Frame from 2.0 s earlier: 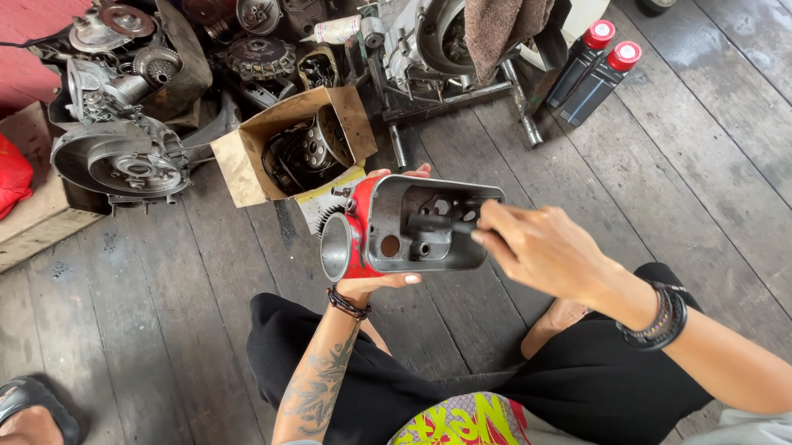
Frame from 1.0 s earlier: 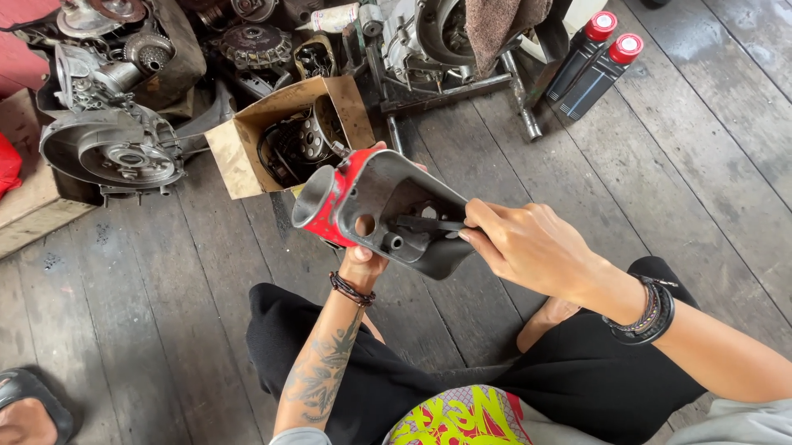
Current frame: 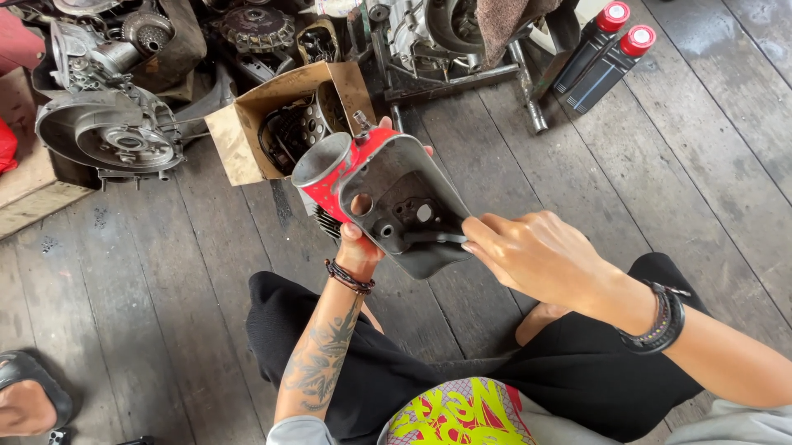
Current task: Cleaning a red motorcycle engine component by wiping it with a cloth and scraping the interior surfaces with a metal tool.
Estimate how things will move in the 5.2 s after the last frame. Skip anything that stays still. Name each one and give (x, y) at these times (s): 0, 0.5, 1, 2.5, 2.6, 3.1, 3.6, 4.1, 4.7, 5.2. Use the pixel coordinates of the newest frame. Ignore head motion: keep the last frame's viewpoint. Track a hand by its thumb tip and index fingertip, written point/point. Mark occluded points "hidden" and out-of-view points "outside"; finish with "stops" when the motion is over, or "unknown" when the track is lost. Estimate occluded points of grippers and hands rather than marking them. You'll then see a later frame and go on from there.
red and gray metal carburetor housing: (387, 203) (378, 205) (385, 206) (376, 200) (376, 196) (381, 180) (412, 173) (438, 145) (432, 167) (432, 174)
black-handled wire brush: (460, 239) (449, 248) (464, 239) (454, 243) (446, 238) (466, 221) (476, 159) (519, 158) (491, 173) (486, 180)
left hand: (351, 233)/(380, 120) (350, 229)/(390, 126) (360, 223)/(390, 124) (337, 229)/(370, 116) (337, 230)/(371, 116) (336, 197)/(370, 172) (362, 150)/(389, 143) (380, 155)/(392, 137) (384, 155)/(395, 165) (386, 157)/(397, 166)
right hand: (482, 235)/(477, 232) (467, 243)/(469, 242) (480, 239)/(478, 237) (472, 246)/(481, 250) (465, 244)/(475, 247) (481, 230)/(485, 227) (464, 196)/(458, 191) (498, 163)/(488, 164) (509, 172)/(504, 178) (505, 177)/(500, 186)

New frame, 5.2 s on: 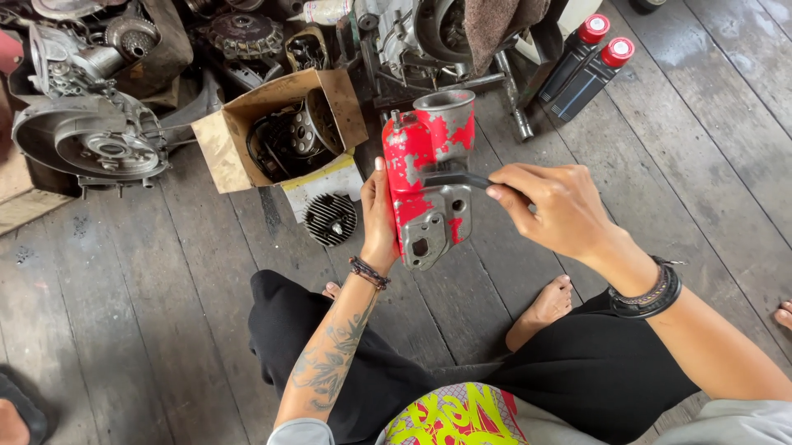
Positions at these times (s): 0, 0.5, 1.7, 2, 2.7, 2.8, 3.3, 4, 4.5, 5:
red and gray metal carburetor housing: (428, 177) (419, 171) (405, 159) (401, 162) (416, 168) (413, 167) (409, 166) (400, 164) (400, 167) (401, 160)
black-handled wire brush: (483, 183) (501, 175) (472, 237) (467, 247) (473, 233) (471, 233) (470, 243) (467, 248) (469, 247) (458, 255)
left hand: (383, 160)/(393, 170) (372, 161)/(385, 169) (360, 162)/(372, 168) (354, 163)/(367, 170) (365, 166)/(382, 175) (365, 164)/(379, 173) (362, 163)/(381, 175) (358, 161)/(368, 172) (355, 166)/(365, 175) (351, 161)/(367, 170)
right hand: (501, 179)/(497, 189) (517, 175)/(513, 184) (474, 229)/(467, 250) (469, 238)/(464, 262) (472, 221)/(466, 245) (470, 221)/(464, 245) (471, 229)/(465, 251) (471, 235)/(463, 259) (471, 237)/(465, 259) (458, 246)/(455, 270)

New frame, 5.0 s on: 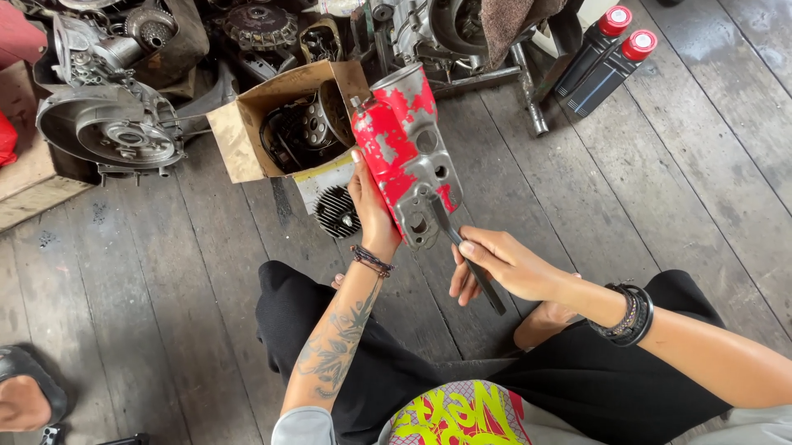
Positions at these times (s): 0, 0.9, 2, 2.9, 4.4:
red and gray metal carburetor housing: (407, 155) (398, 154) (411, 159) (426, 169) (388, 149)
black-handled wire brush: (464, 251) (475, 244) (477, 231) (487, 226) (468, 224)
left hand: (356, 156)/(373, 165) (350, 159)/(377, 177) (365, 156)/(377, 166) (374, 162)/(400, 180) (336, 159)/(364, 173)
right hand: (464, 242)/(461, 266) (475, 230)/(471, 254) (475, 220)/(471, 245) (485, 212)/(478, 236) (474, 229)/(475, 239)

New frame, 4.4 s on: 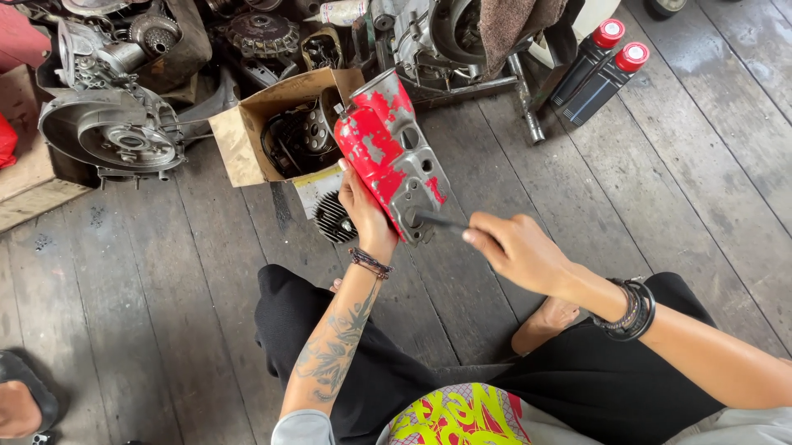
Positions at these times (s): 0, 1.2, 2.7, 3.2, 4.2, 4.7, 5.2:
red and gray metal carburetor housing: (390, 156) (417, 173) (442, 188) (445, 192) stops
black-handled wire brush: (468, 230) (471, 228) (477, 225) (474, 229) (484, 228) (494, 218) (497, 203)
left hand: (338, 165)/(366, 179) (370, 162)/(394, 186) (396, 170)/(416, 194) (400, 170)/(418, 198) stops
right hand: (473, 235)/(475, 245) (478, 233)/(473, 234) (501, 220)/(496, 227) (495, 224)/(498, 232) (505, 224)/(494, 226) (514, 217)/(501, 216) (510, 202)/(517, 211)

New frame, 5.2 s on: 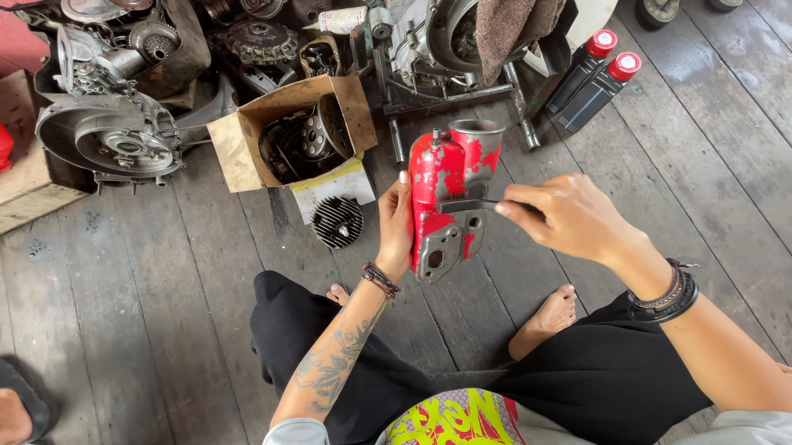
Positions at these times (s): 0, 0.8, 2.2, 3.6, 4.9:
red and gray metal carburetor housing: (449, 194) (444, 195) (432, 180) (445, 185) (424, 167)
black-handled wire brush: (495, 205) (498, 189) (499, 169) (536, 187) (530, 190)
left hand: (403, 173)/(420, 202) (402, 173)/(418, 203) (398, 176)/(408, 202) (429, 192)/(410, 204) (403, 180)/(389, 194)
right hand: (507, 204)/(514, 213) (508, 193)/(520, 204) (505, 170)/(512, 196) (541, 186)/(559, 221) (535, 201)/(536, 210)

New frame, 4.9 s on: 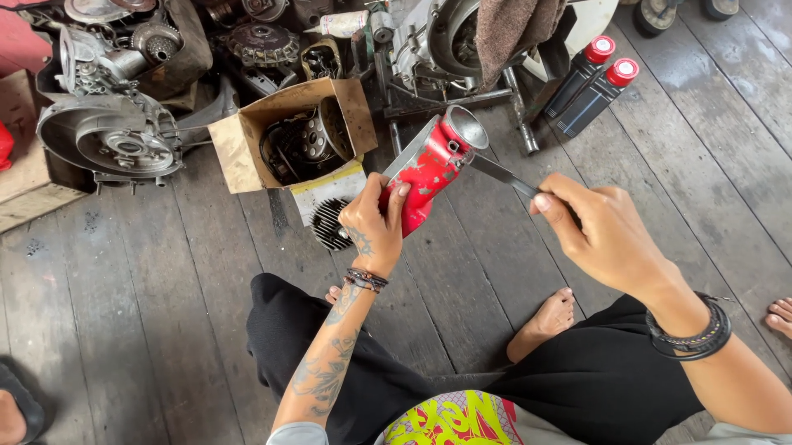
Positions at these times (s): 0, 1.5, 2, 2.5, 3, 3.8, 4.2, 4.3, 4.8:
red and gray metal carburetor housing: (426, 169) (442, 191) (447, 199) (443, 203) (439, 195) (444, 200) (447, 206) (447, 208) (452, 212)
black-handled wire brush: (531, 193) (555, 227) (571, 192) (572, 197) (567, 187) (562, 199) (566, 203) (562, 209) (567, 188)
left hand: (405, 181)/(391, 195) (407, 204)/(396, 219) (413, 211)/(399, 226) (426, 212)/(404, 226) (404, 206)/(393, 222) (412, 213)/(397, 230) (423, 219)/(406, 232) (427, 220)/(409, 233) (429, 227)/(409, 234)
right hand: (536, 203)/(537, 212) (571, 231)/(566, 239) (584, 206)/(581, 194) (587, 207)/(597, 210) (579, 199)/(590, 206) (571, 209)/(579, 211) (578, 216)/(586, 212) (577, 224)/(582, 220) (578, 202)/(586, 202)

